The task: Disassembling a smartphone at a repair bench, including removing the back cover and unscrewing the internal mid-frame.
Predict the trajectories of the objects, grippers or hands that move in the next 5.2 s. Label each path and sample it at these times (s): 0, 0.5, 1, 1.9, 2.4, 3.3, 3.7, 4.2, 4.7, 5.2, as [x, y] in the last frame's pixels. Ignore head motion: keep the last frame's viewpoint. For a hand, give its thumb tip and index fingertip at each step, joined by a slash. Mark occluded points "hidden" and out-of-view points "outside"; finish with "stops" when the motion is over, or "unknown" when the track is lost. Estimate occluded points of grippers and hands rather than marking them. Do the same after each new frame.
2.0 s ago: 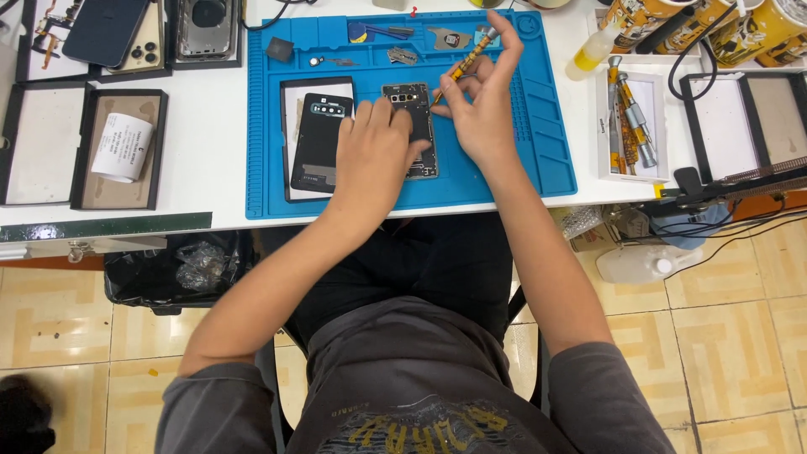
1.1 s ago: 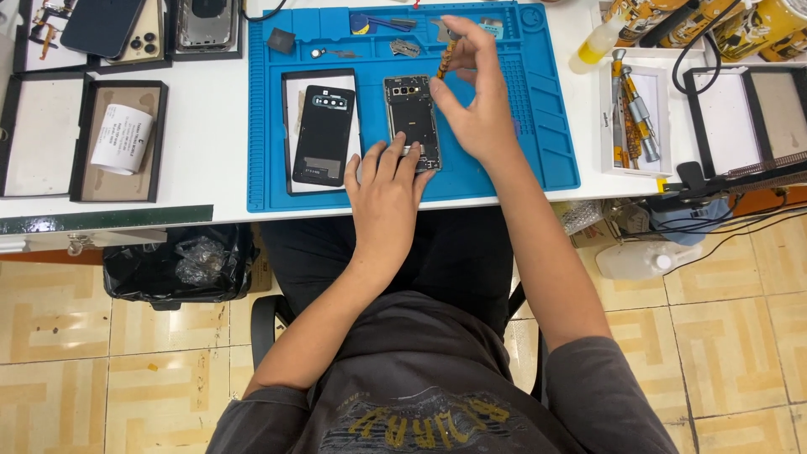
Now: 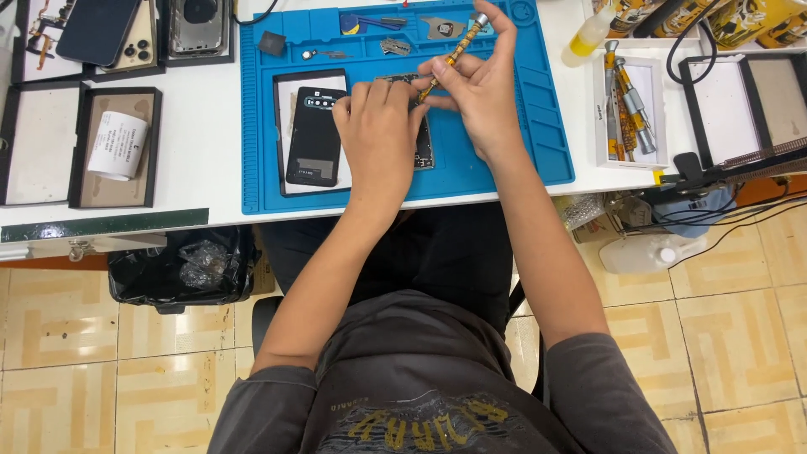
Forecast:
orange and silver precision screwdriver: [451, 58] [441, 53] [437, 55] [428, 59] [427, 57] [429, 58] [422, 56] [412, 59] [420, 58] [424, 56]
opened smartphone with exposed mid-frame: [421, 134] [404, 122] [402, 120] [400, 121] [399, 121] [396, 122] [394, 123] [402, 122] [419, 128] [419, 128]
left hand: [423, 106]/[409, 96] [310, 130]/[298, 112] [434, 184]/[427, 159] [431, 185]/[427, 160] [432, 186]/[425, 159] [431, 188]/[425, 160] [430, 186]/[424, 159] [431, 192]/[429, 160] [416, 84]/[406, 19] [424, 68]/[432, 57]
right hand: [433, 63]/[473, 11] [422, 61]/[458, 10] [416, 68]/[448, 19] [400, 74]/[429, 30] [416, 62]/[433, 15] [410, 68]/[431, 25] [406, 65]/[416, 27] [405, 61]/[404, 33] [441, 47]/[411, 29] [441, 48]/[414, 29]

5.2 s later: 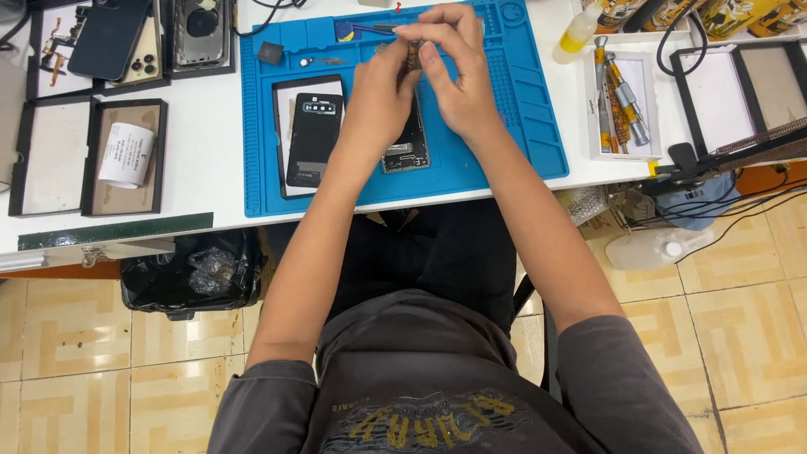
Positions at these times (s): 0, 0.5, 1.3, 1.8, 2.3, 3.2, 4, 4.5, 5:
orange and silver precision screwdriver: [412, 58] [412, 60] [409, 60] [410, 50] [425, 42] [454, 42] [446, 48] [442, 44] [419, 48]
left hand: [414, 69]/[421, 59] [397, 97]/[382, 57] [397, 99]/[369, 62] [395, 117]/[384, 99] [392, 112]/[383, 97] [402, 89]/[400, 85] [403, 81]/[397, 91] [403, 85]/[398, 98] [308, 86]/[303, 98]
right hand: [426, 49]/[401, 32] [423, 49]/[401, 28] [415, 54]/[399, 26] [396, 69]/[398, 18] [411, 61]/[433, 2] [435, 52]/[472, 4] [428, 59]/[459, 17] [422, 60]/[451, 8] [402, 68]/[428, 8]

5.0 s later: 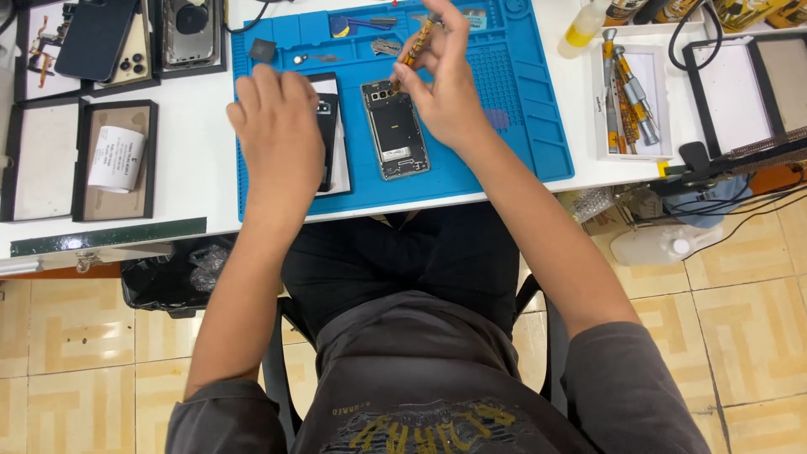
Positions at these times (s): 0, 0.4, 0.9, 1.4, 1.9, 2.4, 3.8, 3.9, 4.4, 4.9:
orange and silver precision screwdriver: [415, 48] [399, 56] [394, 60] [375, 80] [387, 65] [377, 58] [369, 56] [371, 54] [383, 61] [383, 66]
left hand: [298, 89]/[294, 102] [290, 122]/[291, 127] [344, 188]/[342, 181] [357, 114]/[341, 59] [370, 89]/[380, 53] [384, 73]/[391, 59] [402, 73]/[370, 32] [406, 70]/[366, 63] [399, 64]/[373, 69] [395, 76]/[402, 59]
right hand: [398, 68]/[424, 5] [387, 76]/[400, 18] [380, 78]/[393, 22] [362, 92]/[351, 52] [376, 87]/[378, 36] [378, 75]/[363, 27] [522, 32]/[539, 6] [517, 24]/[539, 2] [382, 45]/[370, 32] [386, 53]/[368, 35]

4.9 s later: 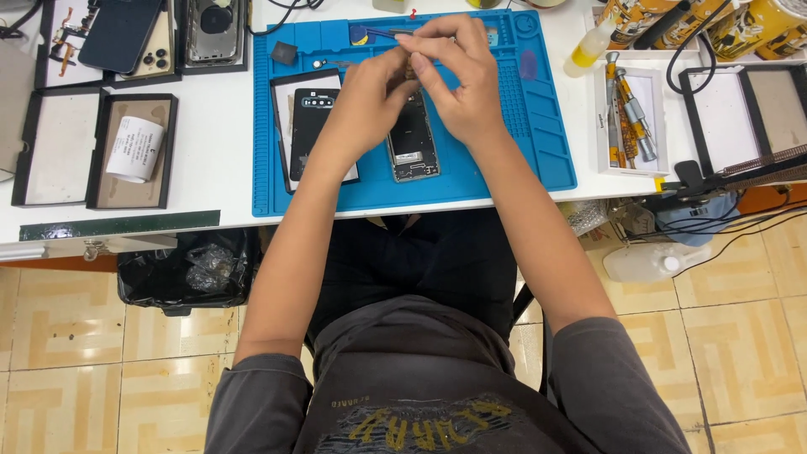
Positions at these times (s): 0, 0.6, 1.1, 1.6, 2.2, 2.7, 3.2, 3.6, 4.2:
orange and silver precision screwdriver: [410, 69] [411, 68] [407, 75] [405, 58] [415, 55] [450, 37] [461, 40] [457, 51] [412, 58]
left hand: [419, 80]/[427, 64] [420, 80]/[429, 64] [393, 87]/[387, 59] [359, 85]/[365, 52] [383, 109]/[381, 100] [397, 97]/[395, 100] [386, 90]/[391, 105] [387, 108]/[398, 104] [289, 116]/[294, 108]
right hand: [417, 56]/[401, 39] [418, 53]/[403, 35] [418, 56]/[403, 36] [395, 77]/[394, 28] [402, 77]/[412, 19] [432, 47]/outside [444, 46]/outside [439, 57]/[472, 8] [395, 73]/[420, 23]

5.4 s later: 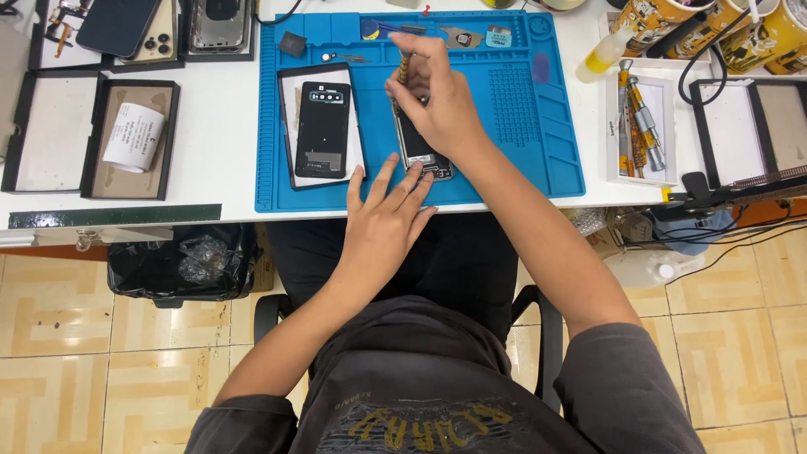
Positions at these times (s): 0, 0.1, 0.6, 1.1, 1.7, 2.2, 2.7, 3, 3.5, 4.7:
orange and silver precision screwdriver: [403, 71] [401, 68] [400, 57] [402, 67] [402, 71] [403, 72] [405, 70] [399, 72] [402, 71] [415, 51]
left hand: [433, 207]/[430, 178] [427, 190]/[426, 165] [418, 68]/[396, 67] [413, 84]/[419, 49] [427, 81]/[422, 54] [380, 71]/[367, 18] [386, 94]/[371, 41] [381, 80]/[359, 28] [366, 86]/[359, 52] [391, 111]/[381, 100]
right hand: [389, 85]/[396, 40] [387, 81]/[389, 42] [427, 69]/[392, 31] [431, 74]/[396, 35] [418, 77]/[393, 36] [415, 80]/[393, 37] [417, 77]/[395, 34] [411, 79]/[392, 35] [411, 74]/[395, 33] [402, 73]/[418, 9]

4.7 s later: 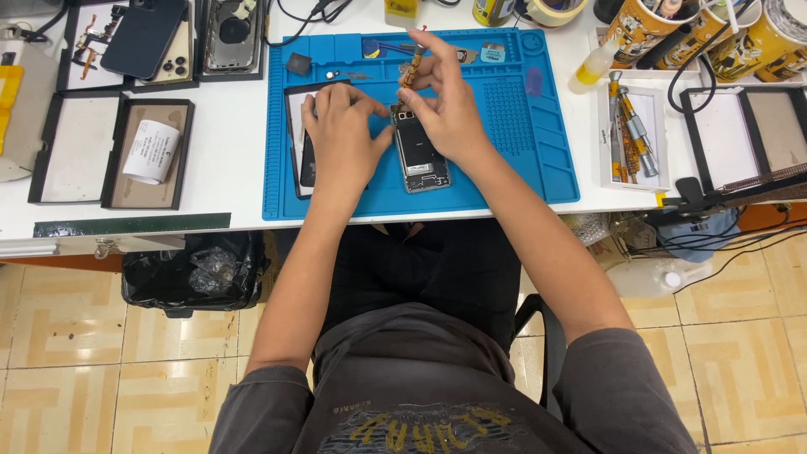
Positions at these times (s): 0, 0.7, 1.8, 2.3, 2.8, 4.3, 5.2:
orange and silver precision screwdriver: [411, 71] [424, 65] [468, 50] [465, 58] [439, 75] [437, 63] [442, 63]
left hand: [391, 126]/[382, 116] [386, 98]/[379, 111] [321, 118]/[324, 121] [436, 181]/[438, 154] [436, 186]/[435, 164] [466, 77]/[437, 65] [450, 74]/[442, 74]
right hand: [400, 91]/[412, 33] [410, 82]/[432, 21] [453, 59]/[489, 13] [451, 67]/[483, 21] [419, 86]/[433, 43] [444, 63]/[431, 37] [450, 59]/[445, 28]

